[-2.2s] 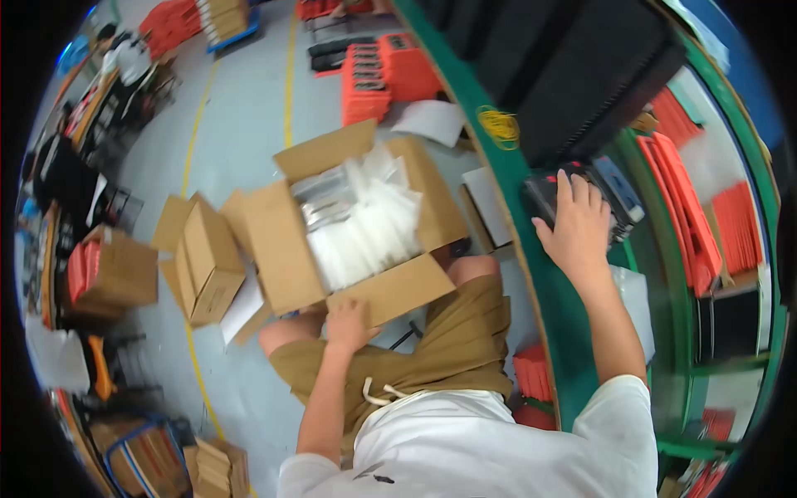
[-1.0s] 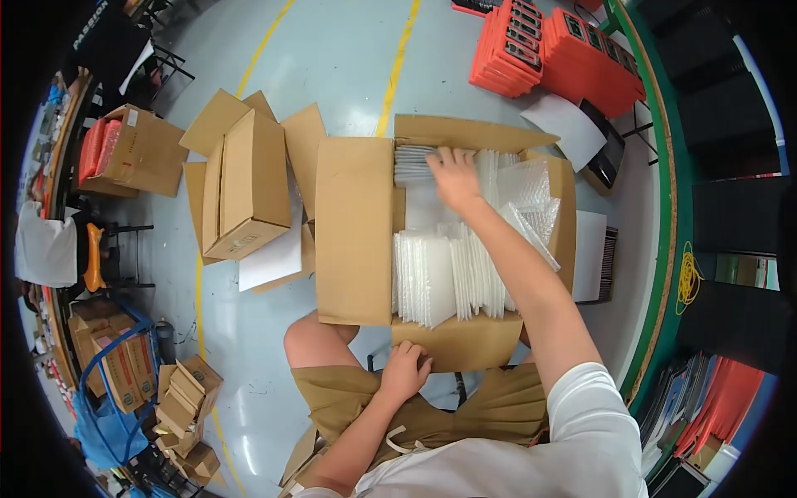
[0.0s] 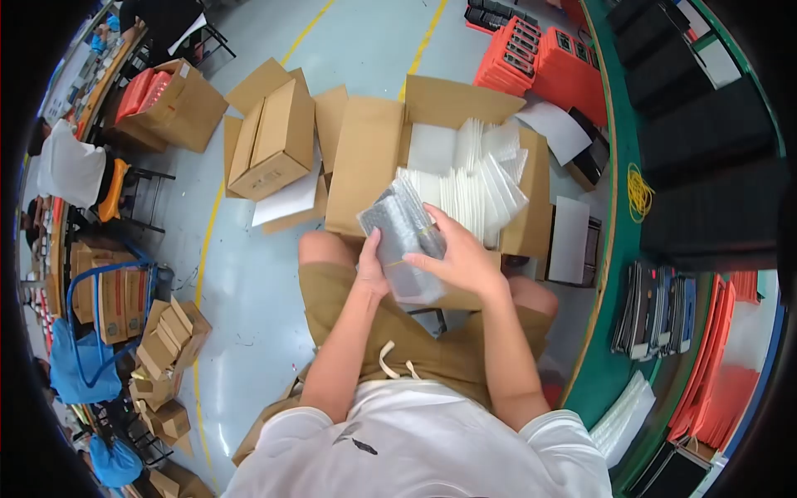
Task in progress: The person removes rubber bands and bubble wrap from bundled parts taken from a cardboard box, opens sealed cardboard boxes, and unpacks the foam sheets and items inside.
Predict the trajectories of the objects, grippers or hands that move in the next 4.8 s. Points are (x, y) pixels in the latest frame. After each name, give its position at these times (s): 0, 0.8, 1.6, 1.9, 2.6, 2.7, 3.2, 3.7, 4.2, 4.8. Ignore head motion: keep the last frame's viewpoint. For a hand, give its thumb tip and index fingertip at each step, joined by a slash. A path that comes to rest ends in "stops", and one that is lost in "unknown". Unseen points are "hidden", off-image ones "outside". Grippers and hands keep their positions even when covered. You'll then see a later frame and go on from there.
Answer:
stack of flat black parts: (405, 239) (347, 258) (357, 258) (353, 242) (328, 239) (334, 247) (330, 259) (297, 297) (392, 250) (454, 207)
stack of bubble wrap sleeves: (405, 239) (347, 250) (354, 252) (352, 235) (324, 233) (329, 240) (328, 255) (296, 296) (388, 247) (449, 210)
yellow rubber band: (405, 259) (343, 239) (423, 306) (452, 308) (586, 217) (600, 206) (647, 165) stops
left hand: (373, 227)/(400, 218) (311, 246)/(334, 230) (325, 242)/(343, 227) (322, 231)/(342, 216) (289, 236)/(311, 211) (290, 242)/(315, 214) (294, 256)/(316, 233) (269, 292)/(303, 258) (381, 244)/(384, 229) (456, 234)/(442, 185)
right hand: (417, 261)/(430, 213) (448, 317)/(463, 331) (453, 333)/(467, 338) (473, 323)/(481, 324) (530, 225)/(529, 224) (619, 155)/(617, 152) (599, 153)/(608, 160) (502, 265)/(513, 267) (458, 235)/(466, 219) (460, 234)/(475, 188)

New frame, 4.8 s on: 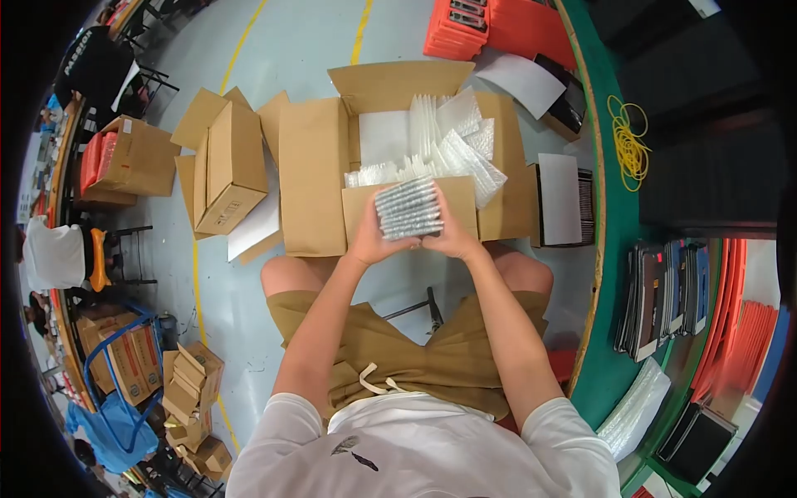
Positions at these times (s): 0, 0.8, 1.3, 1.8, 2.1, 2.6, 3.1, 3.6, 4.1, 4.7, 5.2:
stack of flat black parts: (408, 210) (400, 212) (408, 209) (412, 218) (411, 218) (392, 227) (403, 223) (415, 220) (426, 217) (337, 272) (398, 303)
stack of bubble wrap sleeves: (408, 210) (401, 212) (410, 208) (420, 217) (421, 217) (429, 212) (453, 209) (480, 202) (510, 195) (381, 126) (381, 126)
left hand: (416, 241)/(388, 189) (415, 256)/(376, 187) (412, 247)/(389, 194) (417, 252)/(403, 191) (417, 247)/(405, 192) (408, 238)/(389, 199) (410, 236)/(383, 193) (417, 231)/(399, 198) (423, 233)/(419, 217) (344, 279)/(331, 263) (387, 309)/(409, 298)
right hand: (422, 238)/(429, 182) (401, 252)/(424, 167) (399, 237)/(410, 169) (404, 266)/(423, 183) (403, 259)/(416, 184) (405, 231)/(407, 186) (440, 202)/(432, 181) (470, 195)/(462, 181) (523, 192)/(475, 140) (388, 137)/(409, 118) (379, 335)/(404, 244)

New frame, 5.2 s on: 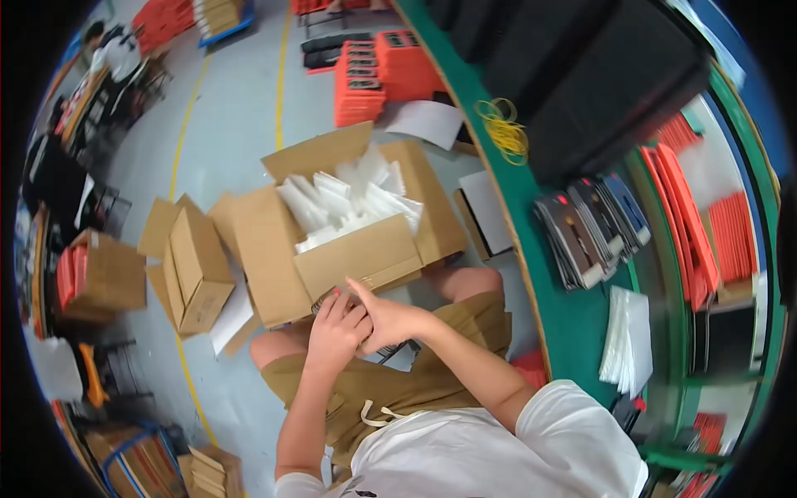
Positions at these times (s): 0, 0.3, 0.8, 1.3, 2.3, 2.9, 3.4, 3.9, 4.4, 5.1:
cardboard box of bubble sleeves: (346, 224) (346, 224) (346, 224) (346, 224) (346, 223) (354, 248) (357, 246) (354, 242) (361, 226) (346, 249)
stack of flat black parts: (367, 330) (405, 332) (604, 195) (606, 214) (593, 223) stops
left hand: (355, 330)/(368, 313) (336, 320)/(321, 310) (361, 339)/(359, 337) (368, 341)/(363, 339) (260, 307)/(257, 310) (344, 317)/(329, 310) (344, 320)/(322, 311) (344, 319)/(319, 314) (312, 295)/(295, 289) (317, 331)/(293, 311)
right hand: (355, 351)/(352, 275) (407, 367)/(411, 296) (609, 249)/(640, 181) (613, 229)/(631, 187) (392, 287)/(378, 270) (369, 289)/(373, 277) (356, 262)/(351, 241) (343, 275)/(333, 269) (472, 238)/(483, 225) (418, 260)/(416, 243)

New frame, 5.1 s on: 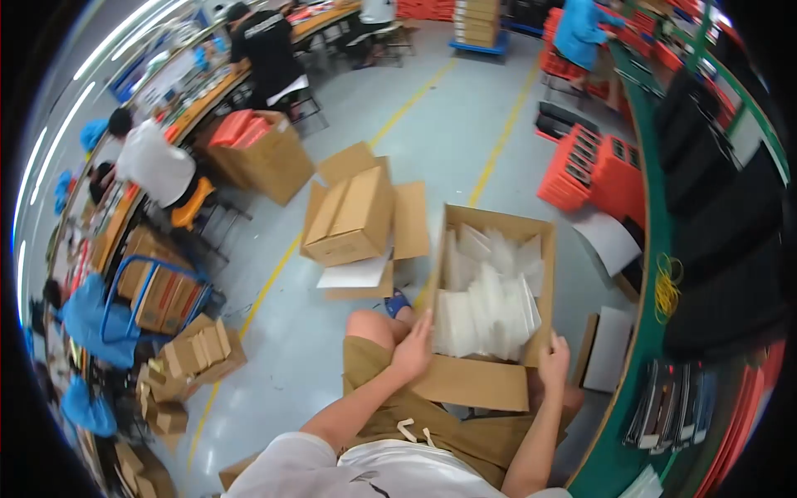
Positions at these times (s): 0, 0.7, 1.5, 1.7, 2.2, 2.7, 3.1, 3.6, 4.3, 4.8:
cardboard box of bubble sleeves: (489, 299) (485, 289) (483, 301) (486, 298) (491, 296) (495, 297) (495, 296) (382, 213) (302, 353) (302, 353)
open cardboard box with white lining: hidden (265, 477) (265, 477) (265, 477) (265, 477) (265, 477) (265, 477) (265, 477) (273, 494) (289, 491)
left hand: (430, 339)/(426, 311) (461, 341)/(469, 316) (447, 362)/(421, 323) (442, 361)/(419, 322) (435, 339)/(434, 337) (440, 343)/(428, 340) (434, 336)/(425, 327) (287, 304)/(269, 285) (299, 448)/(273, 435) (304, 494)/(295, 494)
right hand: (543, 347)/(550, 333) (484, 342)/(498, 330) (480, 369)/(514, 342) (486, 371)/(513, 340) (510, 361)/(512, 354) (508, 361)/(512, 354) (506, 360)/(509, 355) (409, 300)/(415, 278) (334, 400)/(331, 390) (333, 406)/(331, 402)

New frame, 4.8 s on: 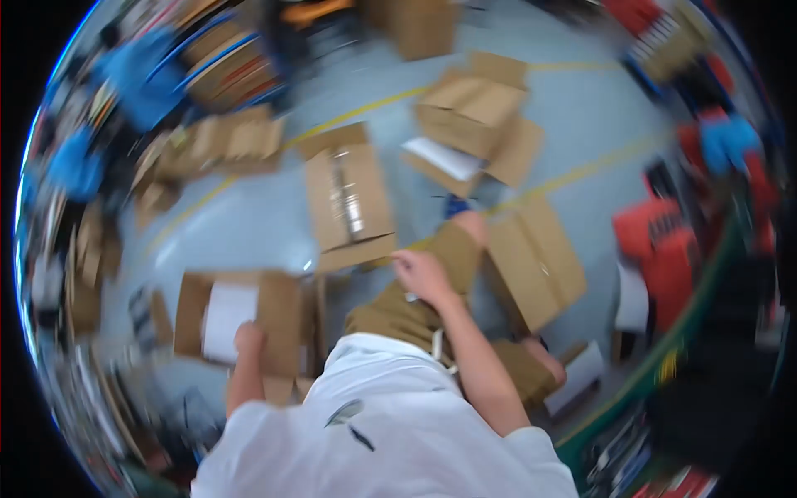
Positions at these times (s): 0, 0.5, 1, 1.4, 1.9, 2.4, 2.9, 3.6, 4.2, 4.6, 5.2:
round black stool: hidden hidden hidden hidden (465, 433) (412, 383) (437, 395) stops
cardboard box with large foam sheet: (272, 413) (272, 413) (272, 413) (272, 413) (272, 413) (272, 413) (272, 413) (286, 419) (273, 421) (210, 419) (131, 302)
open cardboard box with white lining: (243, 321) (198, 388) stops
left hand: (266, 334)/(256, 329) (494, 285)/(498, 259) (478, 332)/(480, 317) (496, 309)/(498, 307) outside (549, 124)/(553, 121) (499, 303)/(496, 297) (337, 409)/(354, 409) (294, 433)/(301, 430) (245, 439)/(251, 433) (138, 371)/(148, 367)
right hand: (396, 263)/(394, 258) (466, 296)/(462, 292) (444, 319)/(441, 314) (448, 305)/(444, 305) (485, 422)/(487, 417) (385, 366)/(358, 376) (314, 403)/(322, 404) (240, 395)/(247, 409) (220, 394)/(223, 397) (144, 417)/(149, 424) (151, 214)/(151, 230)

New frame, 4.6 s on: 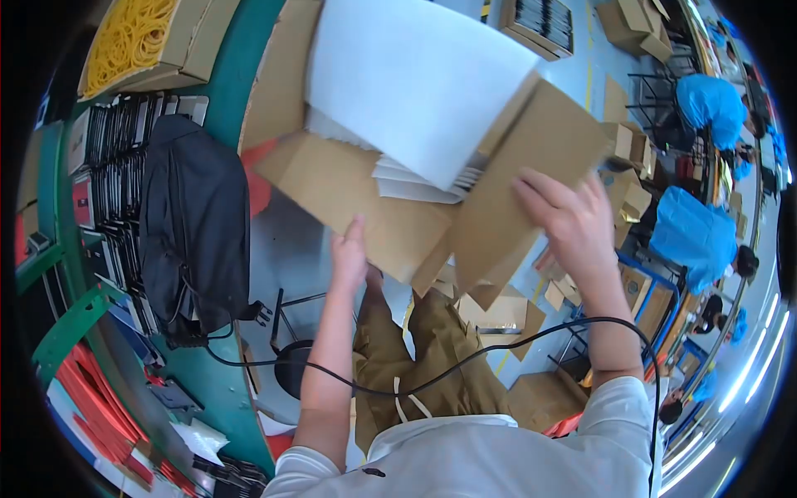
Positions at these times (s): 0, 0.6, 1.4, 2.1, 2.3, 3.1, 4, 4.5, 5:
cardboard box with large foam sheet: (411, 137) (603, 262) (549, 235) (541, 207) (539, 201) (479, 204) (454, 177) (432, 183) (405, 172)
left hand: (359, 216)/(358, 210) (558, 337)/(547, 315) (528, 275)/(522, 260) (460, 272)/(460, 241) (461, 250)/(470, 227) (419, 299)/(419, 280) (416, 288)/(411, 257) (439, 272)/(432, 249) (437, 278)/(437, 236)
right hand: (544, 209)/(525, 184) (580, 388)/(579, 375) (560, 342)/(558, 332) (596, 339)/(594, 326) (593, 332)/(592, 320) (494, 301)/(495, 298) (459, 259)/(463, 244) (508, 272)/(512, 265) (476, 236)/(474, 228)

